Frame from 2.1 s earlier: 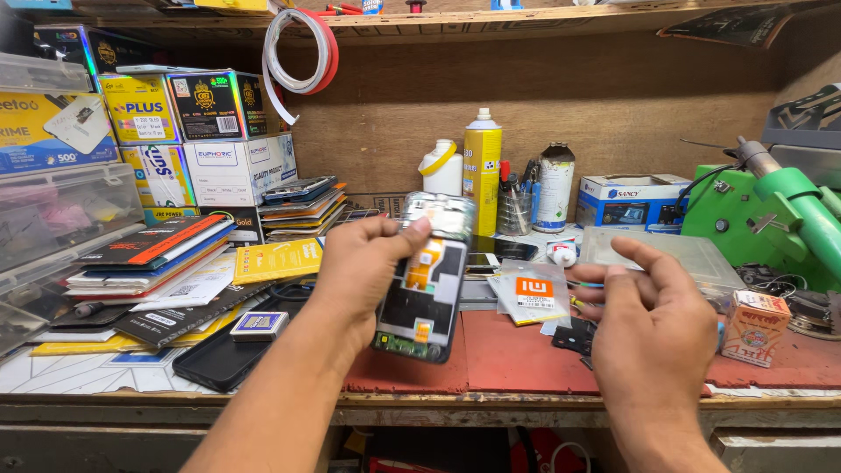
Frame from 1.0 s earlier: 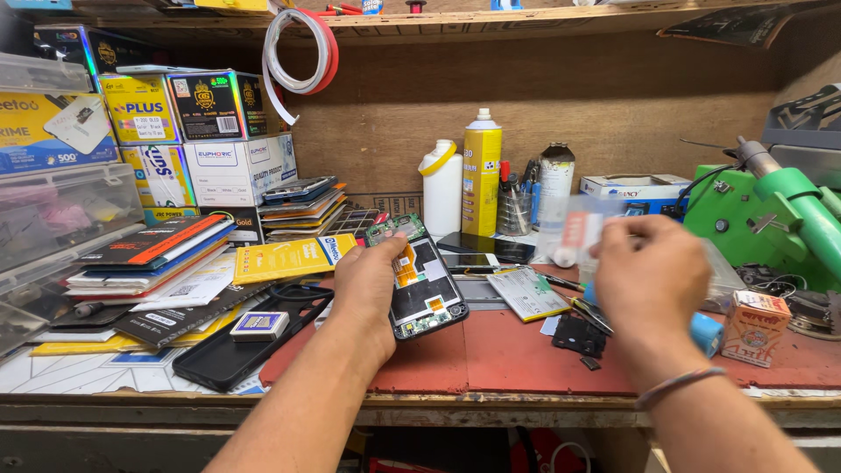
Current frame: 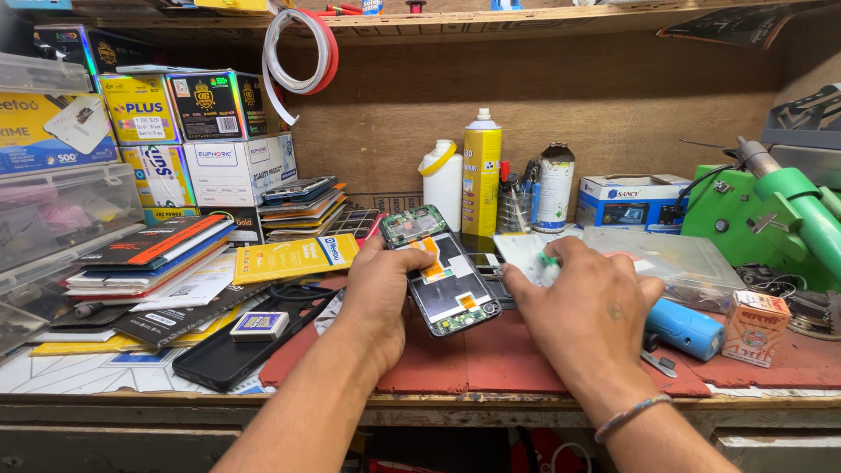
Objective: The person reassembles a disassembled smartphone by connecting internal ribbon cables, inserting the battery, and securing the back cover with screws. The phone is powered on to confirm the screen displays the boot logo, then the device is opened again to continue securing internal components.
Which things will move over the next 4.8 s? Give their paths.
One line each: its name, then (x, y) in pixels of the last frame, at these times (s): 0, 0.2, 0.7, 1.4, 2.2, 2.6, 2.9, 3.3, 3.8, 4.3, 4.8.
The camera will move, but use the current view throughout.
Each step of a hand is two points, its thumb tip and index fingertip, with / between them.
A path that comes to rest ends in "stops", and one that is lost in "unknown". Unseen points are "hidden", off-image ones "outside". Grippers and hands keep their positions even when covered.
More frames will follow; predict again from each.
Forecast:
black smartphone: (440, 272) (450, 280) (457, 262) (462, 257) (458, 252) (466, 256) (500, 277) (505, 278) (508, 278) (507, 278) (497, 280)
white phone battery with yellow edges: (528, 259) (538, 245) (473, 266) (472, 258) (467, 259) (474, 264) (505, 290) (509, 293) (511, 293) (511, 294) (503, 291)
left hand: (429, 253)/(424, 232) (417, 245)/(433, 244) (412, 229)/(453, 234) (439, 256)/(444, 225) (433, 242)/(397, 190) (445, 245)/(411, 189) (481, 266)/(457, 188) (486, 269)/(463, 182) (488, 271)/(469, 183) (487, 268)/(466, 184) (478, 263)/(453, 193)
right hand: (509, 279)/(551, 258) (515, 254)/(560, 247) (458, 285)/(488, 261) (470, 277)/(482, 255) (504, 266)/(511, 230) (504, 264)/(507, 228) (539, 234)/(515, 231) (532, 238)/(516, 229) (531, 237)/(518, 232) (536, 236)/(517, 235) (523, 237)/(518, 227)

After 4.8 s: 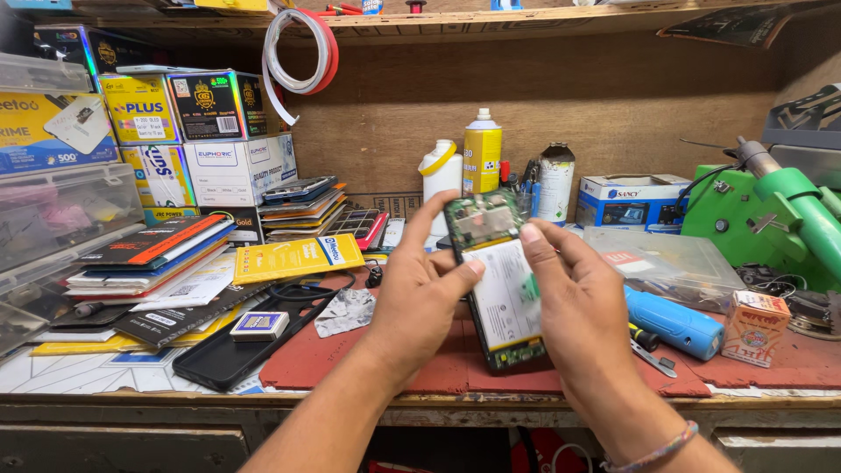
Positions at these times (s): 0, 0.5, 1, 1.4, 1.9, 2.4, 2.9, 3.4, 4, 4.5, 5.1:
black smartphone: (498, 281) (463, 253) (415, 258) (441, 292) (445, 287) (450, 282) stops
white phone battery with yellow edges: (505, 292) (471, 258) hidden hidden hidden hidden hidden hidden hidden hidden hidden
left hand: (479, 263)/(454, 194) (396, 205)/(416, 204) (353, 198)/(385, 196) (392, 210)/(400, 209) (402, 203)/(412, 202) (415, 199)/(422, 193) (417, 200)/(427, 192) (418, 200)/(427, 192) (418, 200)/(420, 197) (420, 199)/(428, 191) (418, 199)/(422, 195)
right hand: (524, 238)/(519, 228) (462, 304)/(473, 247) (446, 317)/(429, 266) (468, 284)/(449, 274) (467, 270)/(455, 274) (468, 259)/(468, 277) stops

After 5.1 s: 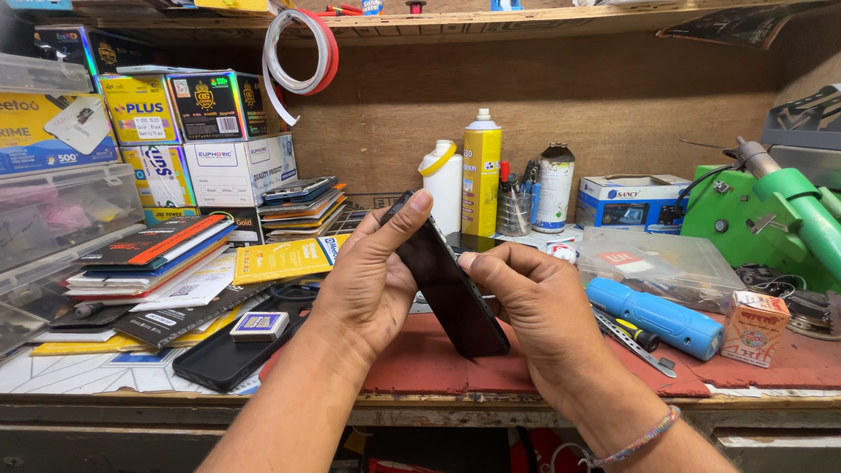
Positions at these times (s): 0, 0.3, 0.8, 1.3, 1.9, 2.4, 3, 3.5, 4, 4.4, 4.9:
black smartphone: (451, 280) (451, 280) (449, 279) (443, 276) (456, 264) (461, 262) (461, 247) (465, 247) (464, 255) stops
left hand: (417, 199)/(421, 195) (417, 200)/(423, 195) (418, 200)/(423, 194) (406, 203)/(412, 203) (408, 227)/(422, 223) (421, 222)/(439, 226) (425, 224)/(432, 200) (433, 241)/(442, 250) (434, 248)/(442, 258) stops
right hand: (471, 260)/(471, 279) (472, 259)/(472, 278) (471, 259)/(470, 278) (476, 259)/(460, 270) (487, 270)/(472, 267) (487, 267)/(472, 270) (489, 253)/(473, 250) (493, 254)/(475, 253) (492, 261)/(477, 260) (503, 251)/(486, 255) (492, 254)/(481, 258)

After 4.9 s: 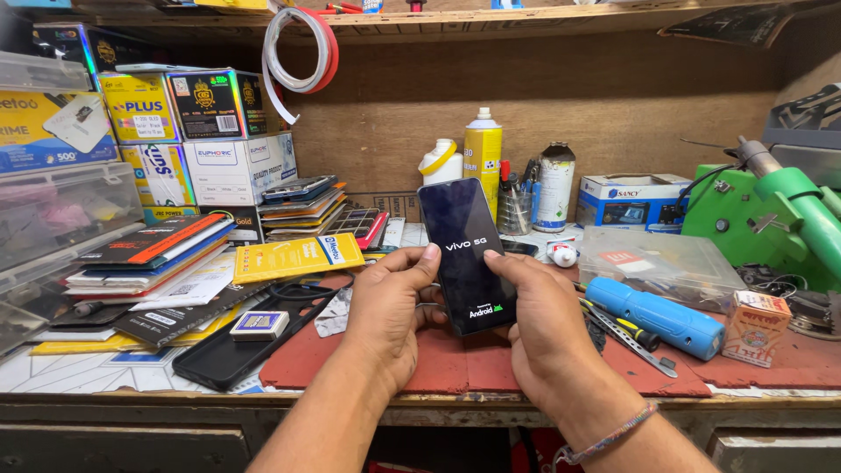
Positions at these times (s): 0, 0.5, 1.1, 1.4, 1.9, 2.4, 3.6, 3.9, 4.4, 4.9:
left hand: (436, 249)/(443, 259) (436, 249)/(444, 259) (433, 246)/(443, 261) (433, 247)/(441, 262) (430, 246)/(439, 262) (426, 245)/(442, 262) (417, 245)/(439, 260) stops

